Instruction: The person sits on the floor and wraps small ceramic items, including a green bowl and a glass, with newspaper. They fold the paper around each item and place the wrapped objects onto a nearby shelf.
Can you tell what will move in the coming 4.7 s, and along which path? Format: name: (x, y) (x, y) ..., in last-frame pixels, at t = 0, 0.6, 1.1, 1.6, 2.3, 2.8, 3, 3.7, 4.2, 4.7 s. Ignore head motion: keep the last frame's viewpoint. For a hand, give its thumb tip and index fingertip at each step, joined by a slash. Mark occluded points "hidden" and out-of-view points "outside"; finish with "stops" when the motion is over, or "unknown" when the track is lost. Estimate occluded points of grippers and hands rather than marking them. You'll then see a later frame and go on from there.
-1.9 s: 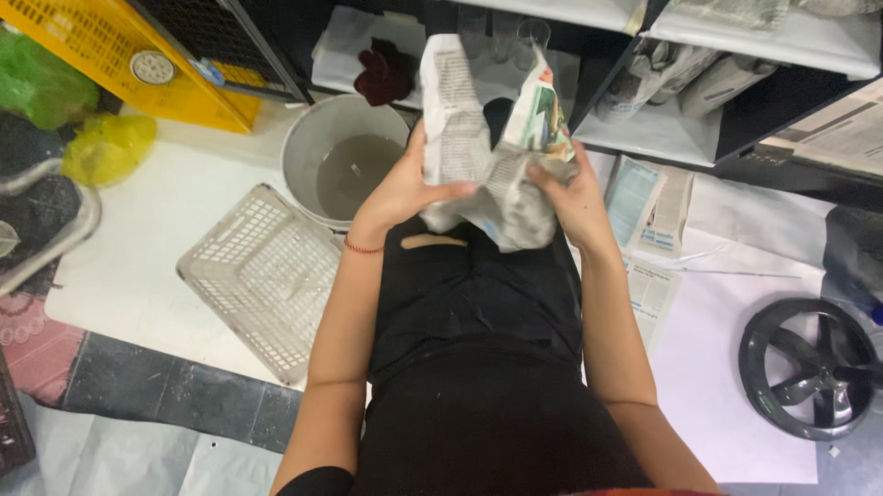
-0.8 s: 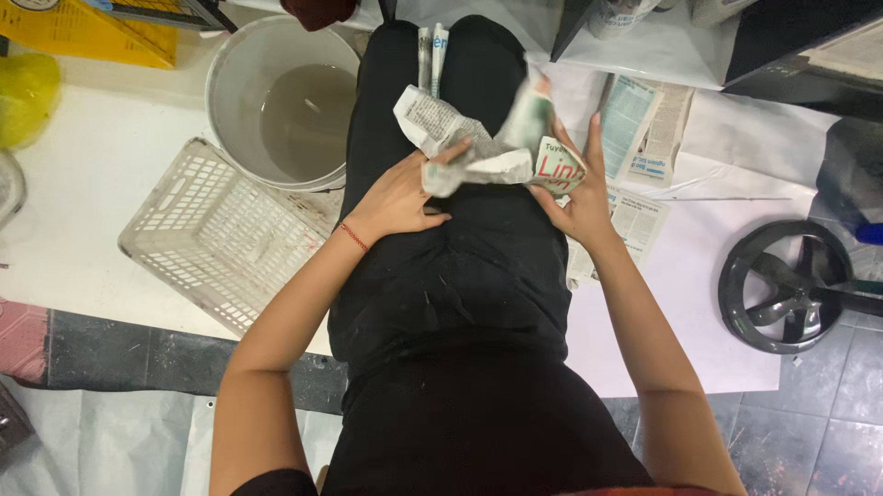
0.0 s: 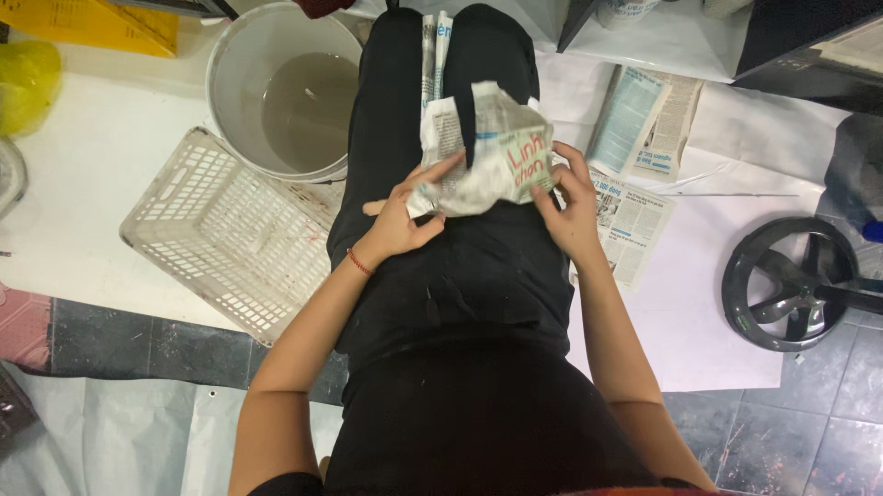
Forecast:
torn newspaper sheet with red lettering: (486, 154) (490, 144) (502, 198) (482, 180) (484, 177) (486, 165) (512, 145) (442, 57) (433, 61) (441, 57)
left hand: (444, 218)/(448, 197) (446, 163)/(432, 137) (436, 188)/(450, 161) (476, 168)/(500, 148) (461, 153)/(451, 130) (465, 134)/(447, 109) (453, 109)/(408, 68) (442, 111)/(437, 63) (444, 115)/(413, 50) (442, 121)/(433, 60)
right hand: (534, 184)/(544, 190) (535, 149)/(555, 148) (539, 195)/(558, 170) (492, 176)/(502, 164) (513, 159)/(531, 140) (511, 146)/(517, 142) (538, 120)/(545, 121) (459, 66)/(472, 42) (430, 80)/(439, 66) (442, 84)/(442, 80)

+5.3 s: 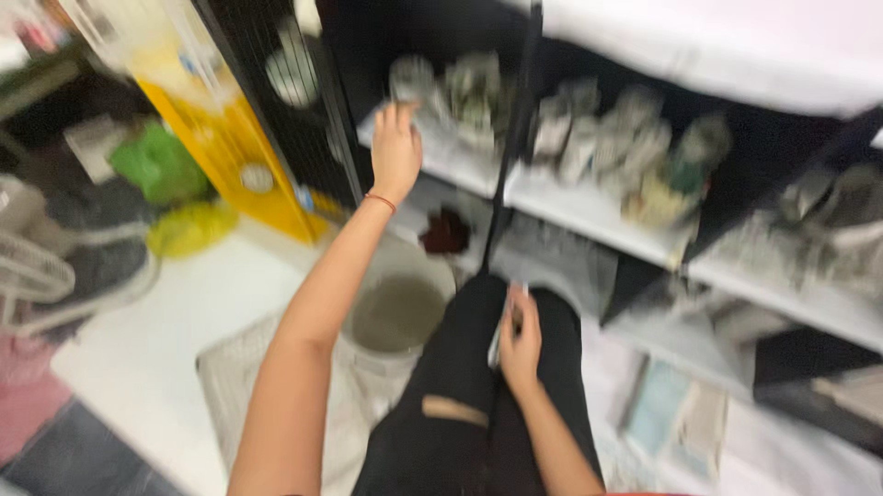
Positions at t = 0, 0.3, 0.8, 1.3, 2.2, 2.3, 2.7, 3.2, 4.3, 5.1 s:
crumpled newspaper sheet with blue label: (411, 77) (414, 78) (400, 96) (438, 176) (554, 355) (538, 348) (527, 383) (519, 414) (605, 308) (597, 304)
white ceramic cup: (413, 87) (415, 89) (403, 109) (439, 186) (561, 381) (564, 378) (559, 399) (551, 382) hidden hidden
left hand: (409, 137)/(416, 112) (411, 109)/(413, 91) (398, 123)/(399, 110) (430, 220)/(426, 202) (549, 390)/(531, 391) (533, 393)/(515, 404) (501, 358)/(530, 344) (515, 418)/(541, 360) (584, 268)/(580, 267) (601, 297)/(600, 277)
right hand: (507, 311)/(512, 292) (521, 306)/(521, 289) (446, 181)/(440, 144) (438, 223)/(454, 145) (529, 370)/(596, 359) (526, 376)/(597, 357) (527, 388)/(584, 381) (511, 408)/(571, 365) (610, 342)/(626, 337) (602, 323)/(611, 317)

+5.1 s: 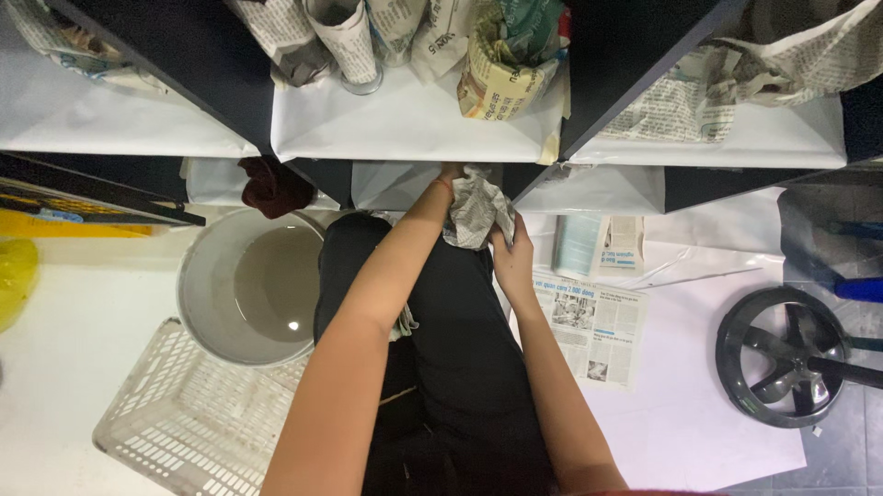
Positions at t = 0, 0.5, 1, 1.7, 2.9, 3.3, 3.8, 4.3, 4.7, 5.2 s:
crumpled newspaper sheet with blue label: (479, 209) (449, 205) (443, 213) (501, 346) outside (458, 474) (402, 494) outside (437, 481) outside
left hand: (491, 162)/(483, 136) (475, 166)/(470, 140) (446, 174)/(469, 146) (434, 376)/(455, 306) outside outside/(272, 466) outside outside outside/(245, 474) outside/(498, 463)
right hand: (494, 224)/(503, 207) (469, 202)/(471, 178) (470, 206)/(476, 177) (587, 353)/(549, 304) (721, 462)/(817, 430) (666, 427)/(650, 419) (567, 493)/(583, 463) (661, 483)/(661, 463) (622, 410)/(631, 401) outside

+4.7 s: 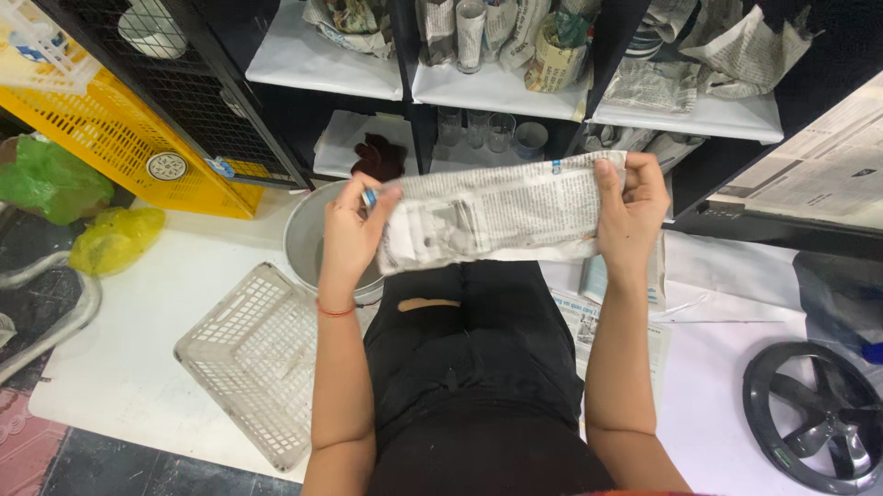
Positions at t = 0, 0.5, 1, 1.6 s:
crumpled newspaper sheet with blue label: (497, 214) (501, 249) (482, 230) (413, 260)
left hand: (403, 198)/(389, 199) (530, 225)/(533, 202) (475, 234)/(480, 198) (404, 256)/(402, 230)
right hand: (603, 162)/(609, 165) (549, 171)/(564, 131) (496, 205)/(512, 192) (415, 225)/(425, 190)

